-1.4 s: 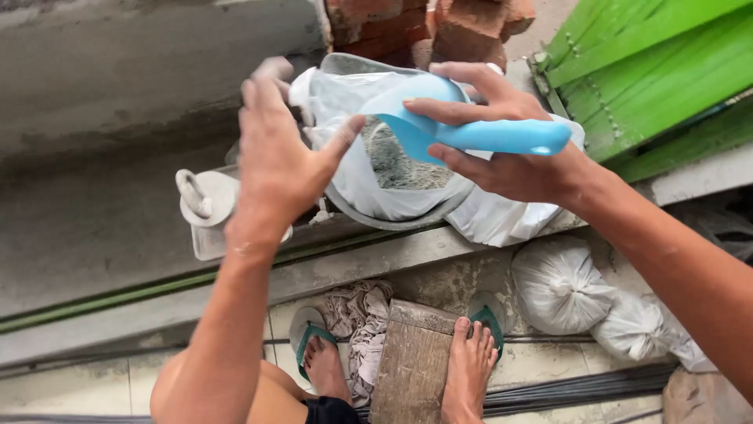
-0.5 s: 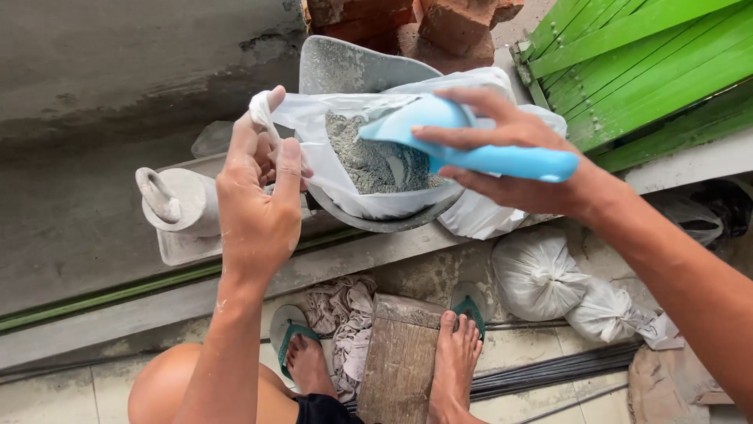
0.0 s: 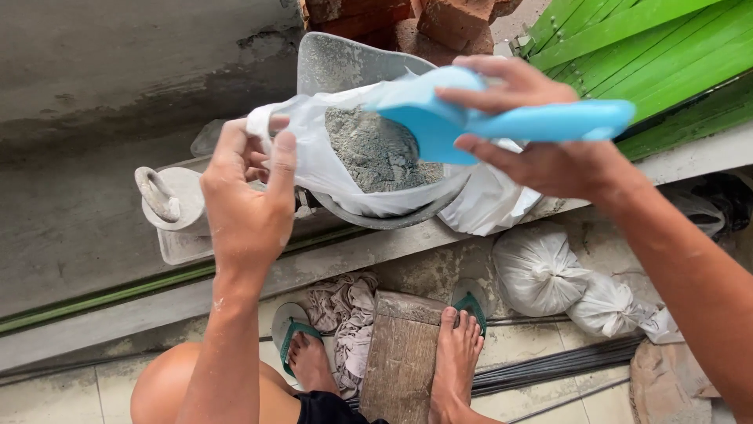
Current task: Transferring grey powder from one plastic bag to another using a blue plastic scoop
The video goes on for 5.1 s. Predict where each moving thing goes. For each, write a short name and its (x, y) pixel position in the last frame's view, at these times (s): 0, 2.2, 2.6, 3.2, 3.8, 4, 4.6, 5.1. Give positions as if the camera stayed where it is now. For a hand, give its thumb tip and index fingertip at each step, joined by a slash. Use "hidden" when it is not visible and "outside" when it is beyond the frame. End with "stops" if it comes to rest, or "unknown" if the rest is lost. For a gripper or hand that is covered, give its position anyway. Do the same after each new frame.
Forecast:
blue plastic scoop: (465, 115) (539, 158) (539, 155) (541, 165) (513, 165) (513, 170) (524, 158) (502, 173)
smaller white plastic bag of grey powder: (492, 194) (492, 194) (492, 194) (492, 194) (494, 161) (501, 157) stops
right hand: (463, 146)/(445, 95) (545, 158)/(558, 145) (545, 157)/(558, 142) (544, 162)/(555, 151) (500, 169)/(509, 150) (516, 169)/(518, 155) (536, 152)/(540, 138) (504, 169)/(509, 155)

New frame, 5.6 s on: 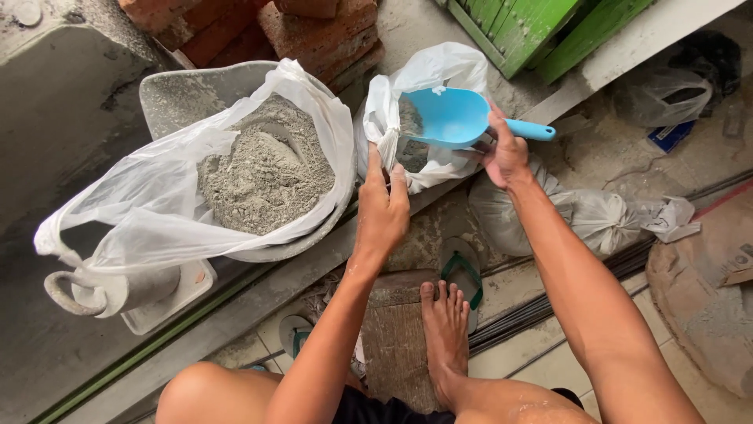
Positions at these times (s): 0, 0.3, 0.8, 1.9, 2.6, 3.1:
blue plastic scoop: (459, 118) (488, 105) (486, 37) (315, 111) (210, 160) (238, 169)
translucent white plastic bag of grey powder: (229, 177) (229, 177) (229, 177) (227, 199) (220, 200) (199, 214)
smaller white plastic bag of grey powder: (421, 124) (424, 131) (431, 146) stops
left hand: (394, 165)/(370, 139) (399, 176)/(371, 145) (401, 259)/(406, 207) (99, 202)/(125, 188) (87, 222)/(81, 168) (55, 227)/(6, 169)
right hand: (493, 112)/(488, 99) (545, 104)/(532, 84) (582, 32)/(539, 19) (315, 97)/(313, 45) (232, 163)/(183, 108) (268, 194)/(216, 182)

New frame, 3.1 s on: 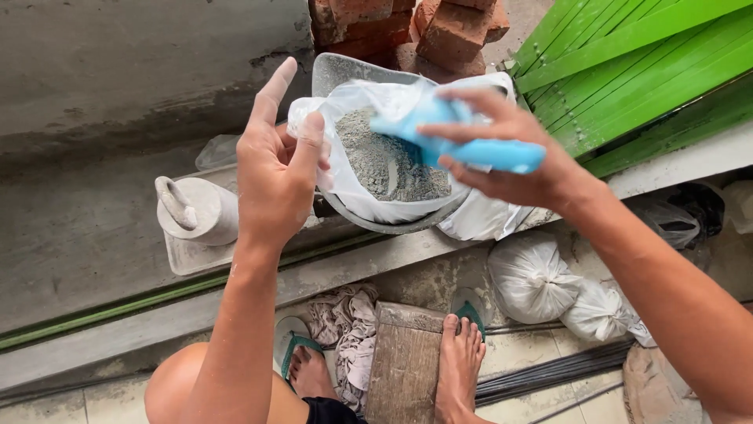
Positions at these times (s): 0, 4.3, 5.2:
blue plastic scoop: (441, 134) hidden (540, 178)
smaller white plastic bag of grey powder: (488, 206) (488, 206) (508, 170)
left hand: (318, 117)/(290, 63) (546, 411)/(540, 375) (497, 206)/(494, 187)

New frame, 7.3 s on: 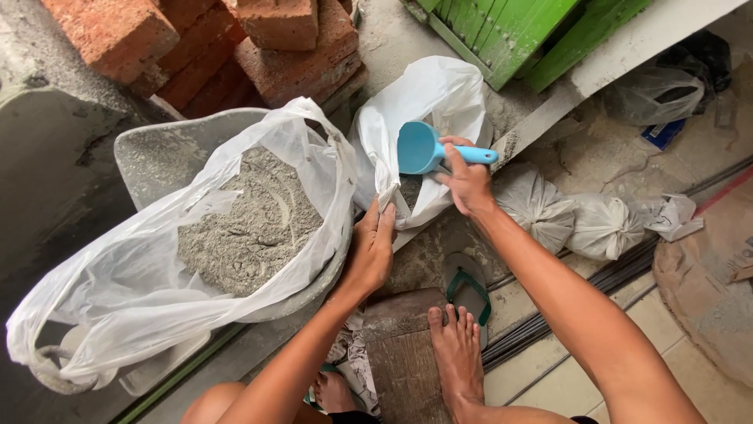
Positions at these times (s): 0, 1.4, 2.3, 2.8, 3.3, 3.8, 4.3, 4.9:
blue plastic scoop: (429, 150) (432, 135) (173, 280) (177, 257) (184, 270) (194, 228) (190, 228) (182, 248)
translucent white plastic bag of grey powder: (218, 236) (218, 236) (216, 277) (216, 276) (245, 254) (234, 244) (245, 247) (231, 268)
smaller white plastic bag of grey powder: (418, 132) (403, 200) stops
left hand: (385, 209)/(389, 197) (248, 364)/(253, 378) (32, 354)/(94, 341) (38, 353)/(53, 333) (151, 316)/(178, 328) (147, 326)/(142, 365) (131, 312)/(132, 347) (74, 365)/(92, 336)
right hand: (444, 145)/(440, 138) (603, 147)/(532, 117) (170, 298)/(143, 251) (179, 266)/(117, 228) (217, 295)/(153, 273) (228, 249)/(158, 237) (241, 250)/(175, 253) (214, 271)/(151, 267)

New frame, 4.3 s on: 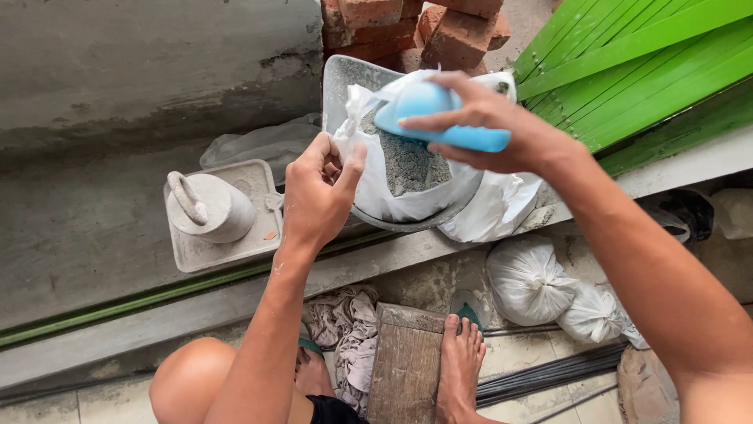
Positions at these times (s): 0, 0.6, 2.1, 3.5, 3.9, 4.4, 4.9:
blue plastic scoop: (426, 115) (433, 119) (477, 114) (440, 144) (453, 147) (465, 148) (470, 144)
translucent white plastic bag of grey powder: (406, 163) (408, 165) (398, 155) (394, 154) (392, 150) stops
left hand: (363, 148)/(334, 178) (364, 144)/(337, 148) (368, 146)/(369, 160) (373, 153)/(364, 183) (368, 142)/(375, 162) (353, 134)/(370, 150) (333, 124)/(341, 128)
right hand: (439, 149)/(405, 127) (433, 148)/(404, 122) (495, 111)/(483, 70) (453, 134)/(447, 117) (478, 138)/(470, 120) (512, 140)/(494, 121) (527, 137)/(498, 117)

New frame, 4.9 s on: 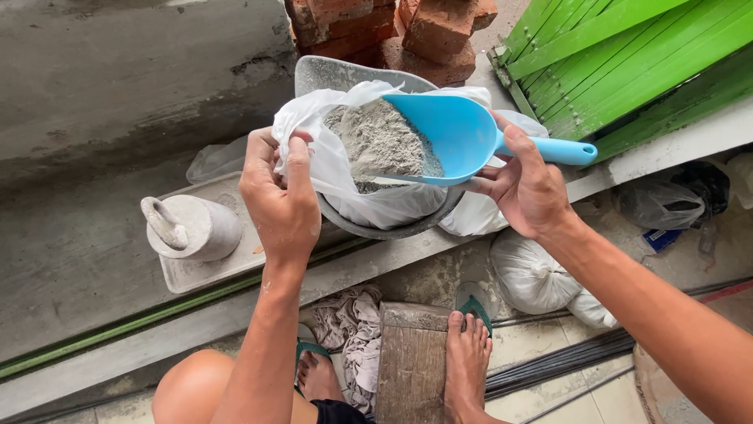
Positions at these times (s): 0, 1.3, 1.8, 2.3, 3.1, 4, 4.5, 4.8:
blue plastic scoop: (453, 141) (635, 153) (554, 194) (508, 174) (659, 92) (436, 153) (424, 150) (408, 171)
translucent white plastic bag of grey powder: (365, 155) (382, 153) (382, 153) (382, 153) (382, 153) (373, 170) (363, 183) (365, 187)
smaller white plastic bag of grey powder: (482, 200) (482, 200) (505, 163) (506, 165) (482, 193) stops
left hand: (296, 139)/(306, 141) (536, 236)/(495, 177) (491, 185)/(490, 183) (481, 182)/(490, 175) (515, 243)/(490, 211) (322, 163)/(302, 145) (307, 187)/(304, 173) (315, 170)/(308, 167)
right hand: (512, 132)/(482, 109) (716, 186)/(689, 165) (603, 202)/(589, 189) (500, 185)/(501, 160) outside/(729, 91) (432, 167)/(422, 135) (429, 155)/(425, 127) (433, 183)/(435, 126)

